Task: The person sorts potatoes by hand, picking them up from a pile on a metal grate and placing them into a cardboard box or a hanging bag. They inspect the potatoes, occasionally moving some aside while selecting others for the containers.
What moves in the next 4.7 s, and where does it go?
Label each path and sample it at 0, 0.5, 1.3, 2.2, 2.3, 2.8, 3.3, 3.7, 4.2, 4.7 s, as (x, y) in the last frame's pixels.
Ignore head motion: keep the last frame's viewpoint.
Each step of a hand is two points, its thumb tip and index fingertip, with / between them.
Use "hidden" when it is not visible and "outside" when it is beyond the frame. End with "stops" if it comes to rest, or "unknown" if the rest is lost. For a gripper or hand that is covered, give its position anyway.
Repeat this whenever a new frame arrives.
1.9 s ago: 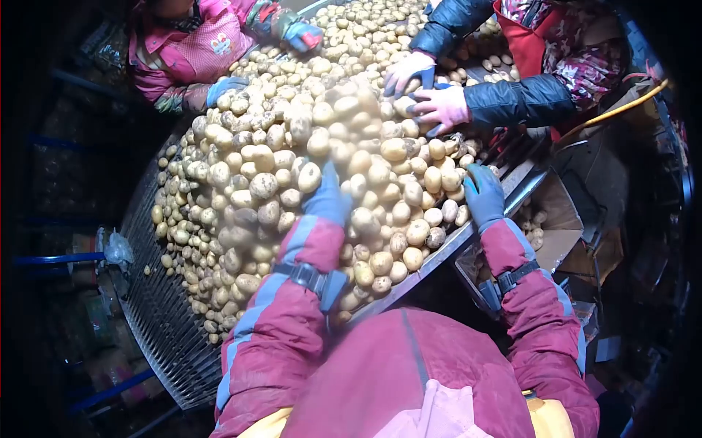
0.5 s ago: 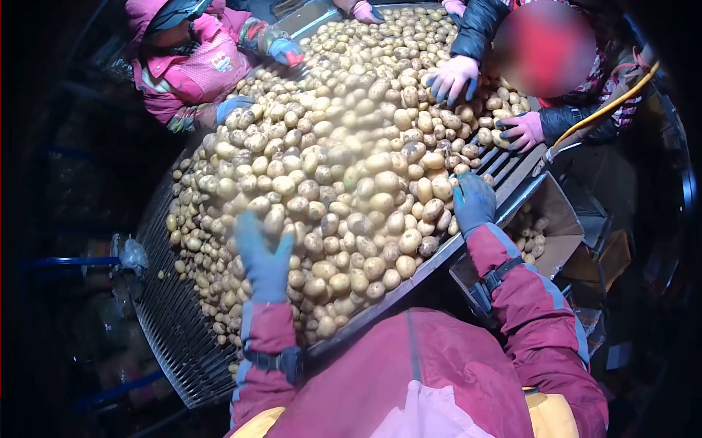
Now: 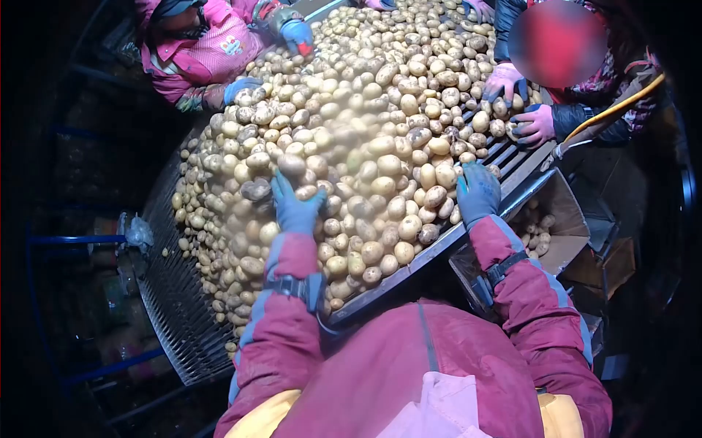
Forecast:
small oval potato: hidden hidden hidden (439, 245) (448, 248) (463, 250) (559, 308) (615, 347) hidden hidden
yellow potato: hidden hidden hidden hidden hidden (396, 132) (511, 233) (581, 328) hidden hidden
left hand: (324, 194)/(277, 171) (348, 120)/(321, 91) (356, 169)/(362, 156) (400, 184)/(399, 168) (385, 174)/(383, 162) (403, 138)/(401, 121) (471, 290)/(495, 248) (446, 269)/(456, 241) (420, 260)/(426, 242) (411, 249)/(413, 224)
right hand: (461, 176)/(467, 168) (462, 174)/(467, 165) (463, 175)/(468, 164) (430, 220)/(417, 217) (439, 223)/(426, 219) (467, 220)/(446, 223) (468, 252)/(456, 261) (578, 328)/(574, 315) unknown

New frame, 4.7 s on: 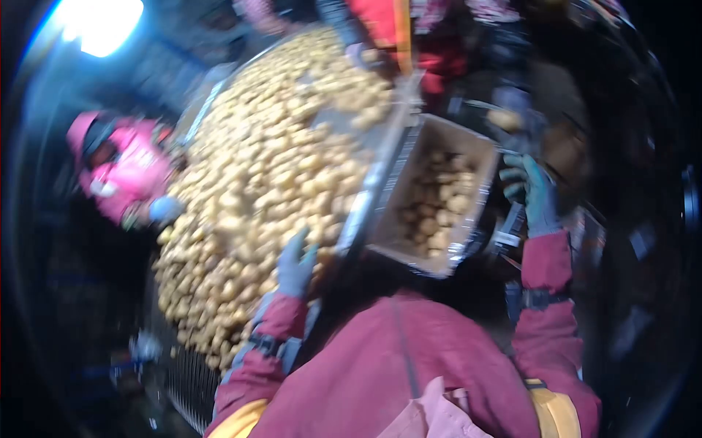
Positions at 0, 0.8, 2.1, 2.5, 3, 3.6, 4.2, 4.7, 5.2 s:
left hand: (313, 248)/(305, 229) (281, 190)/(270, 177) (248, 169)/(239, 162) (247, 182)/(248, 176) (288, 159)/(285, 161) (297, 167)/(293, 170) (251, 187)/(255, 181) (259, 187)/(261, 181) (266, 185)/(263, 174)
right hand: (528, 158)/(510, 161) (343, 164)/(342, 153) stops

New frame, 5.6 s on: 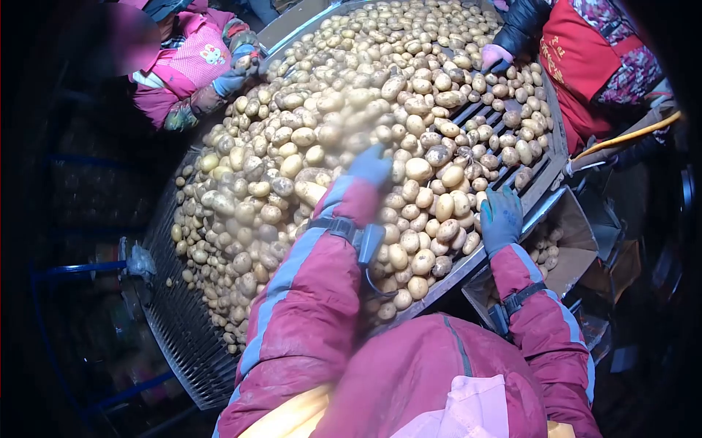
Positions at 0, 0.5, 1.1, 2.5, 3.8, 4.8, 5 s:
oval tan potato: hidden hidden (407, 209) (564, 364) (553, 369) (542, 369) (548, 366)
small round potato: hidden hidden (486, 202) (556, 364) (543, 376) (535, 378) (540, 374)
left hand: (392, 157)/(384, 149) (410, 161)/(397, 155) (400, 220)/(416, 187) (497, 304)/(503, 279) (447, 293)/(462, 270) stops
right hand: (484, 203)/(489, 193) (486, 203)/(491, 191) (484, 205)/(492, 190) (577, 356)/(558, 353) (568, 361)/(552, 355) (556, 363)/(540, 354) (562, 361)/(547, 350)

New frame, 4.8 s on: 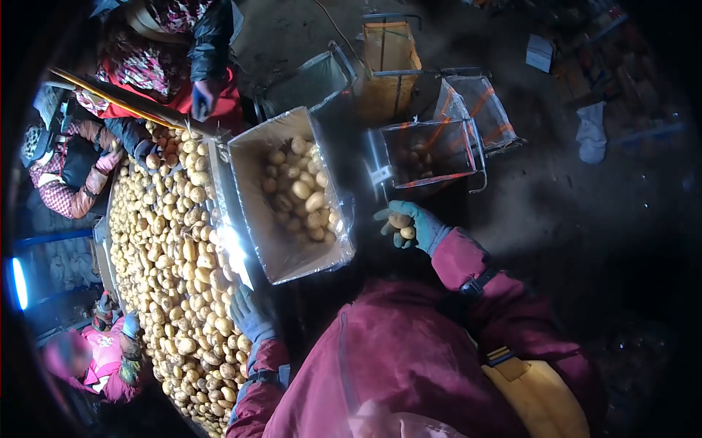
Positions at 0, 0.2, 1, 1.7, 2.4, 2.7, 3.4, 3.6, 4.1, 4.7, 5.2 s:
oval tan potato: (399, 220) (401, 209) (396, 48) hidden hidden hidden hidden hidden hidden hidden hidden
small round potato: (408, 232) (407, 223) (431, 135) (360, 216) (398, 183) (389, 202) (388, 229) (388, 237) (387, 240) (377, 243) (378, 240)
right hand: (396, 200)/(379, 218) (399, 189)/(380, 205) (426, 101)/(408, 115) (354, 205)/(341, 217) (398, 175)/(382, 177) (389, 196)/(374, 202) (387, 223)/(373, 219) (381, 228)/(372, 235) (377, 231)/(371, 245) (374, 237)/(364, 246) (369, 233)/(363, 240)

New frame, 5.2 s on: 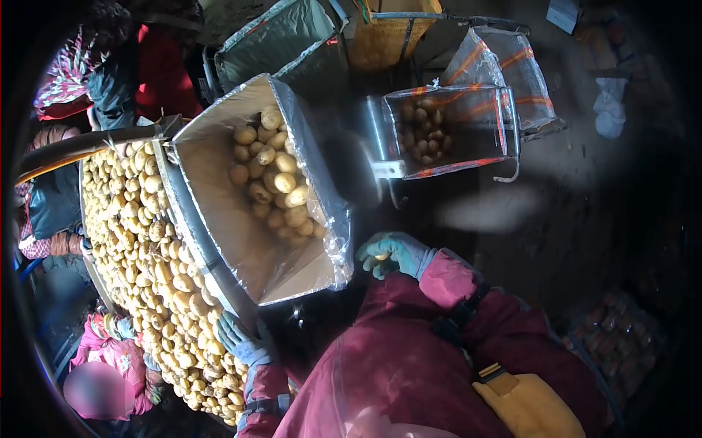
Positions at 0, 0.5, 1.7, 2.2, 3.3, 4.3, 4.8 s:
small round potato: (382, 255) (349, 232) hidden hidden hidden hidden hidden
pale oval potato: hidden hidden hidden hidden hidden (187, 319) (225, 342)
left hand: (255, 321)/(224, 311) (255, 325)/(223, 315) (250, 329)/(224, 320) (245, 352)/(213, 347) (171, 327)/(156, 322) (182, 341)/(166, 336) (187, 352)/(176, 353)
right hand: (371, 247)/(363, 254) (354, 202)/(323, 218) (530, 74)/(520, 62) (206, 307)/(213, 303) (168, 286)/(167, 272) (163, 308)/(176, 312) (204, 337)/(210, 336)

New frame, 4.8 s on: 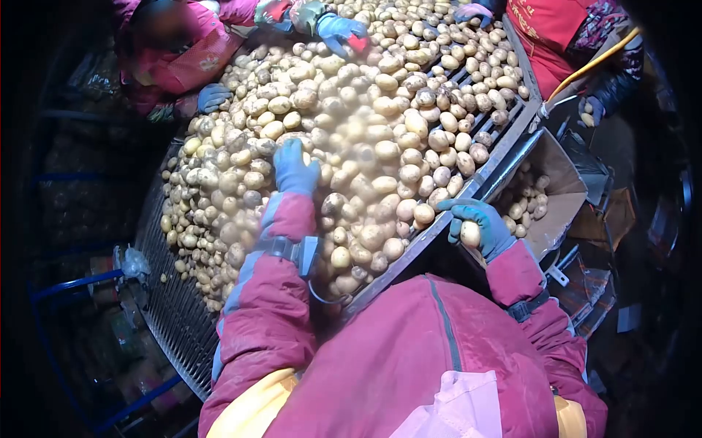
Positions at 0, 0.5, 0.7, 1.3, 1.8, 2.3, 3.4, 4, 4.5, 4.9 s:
pale oval potato: (469, 233) (462, 243) (460, 250) (504, 277) (584, 331) (584, 304) hidden hidden hidden hidden
large long potato: (304, 159) (322, 183) (346, 192) (485, 242) (595, 303) hidden hidden hidden hidden hidden
large yellow potato: hidden hidden hidden hidden hidden hidden (414, 124) (414, 124) (416, 131) (418, 138)
left hand: (314, 156)/(299, 140) (307, 179)/(316, 161) (346, 195)/(348, 171) (471, 232)/(474, 212) (498, 244)/(497, 239) (499, 251)/(498, 244) (362, 194)/(353, 161) (401, 138)/(398, 127) (427, 137)/(424, 123) (410, 123)/(414, 127)
right hand: (458, 207)/(444, 208) (446, 214)/(432, 218) (441, 214)/(424, 222) (504, 245)/(484, 235) (605, 309)/(593, 302) (602, 296)/(587, 283) (491, 210)/(476, 210) (467, 209)/(457, 212) (467, 206)/(455, 206) (459, 194)/(446, 190)

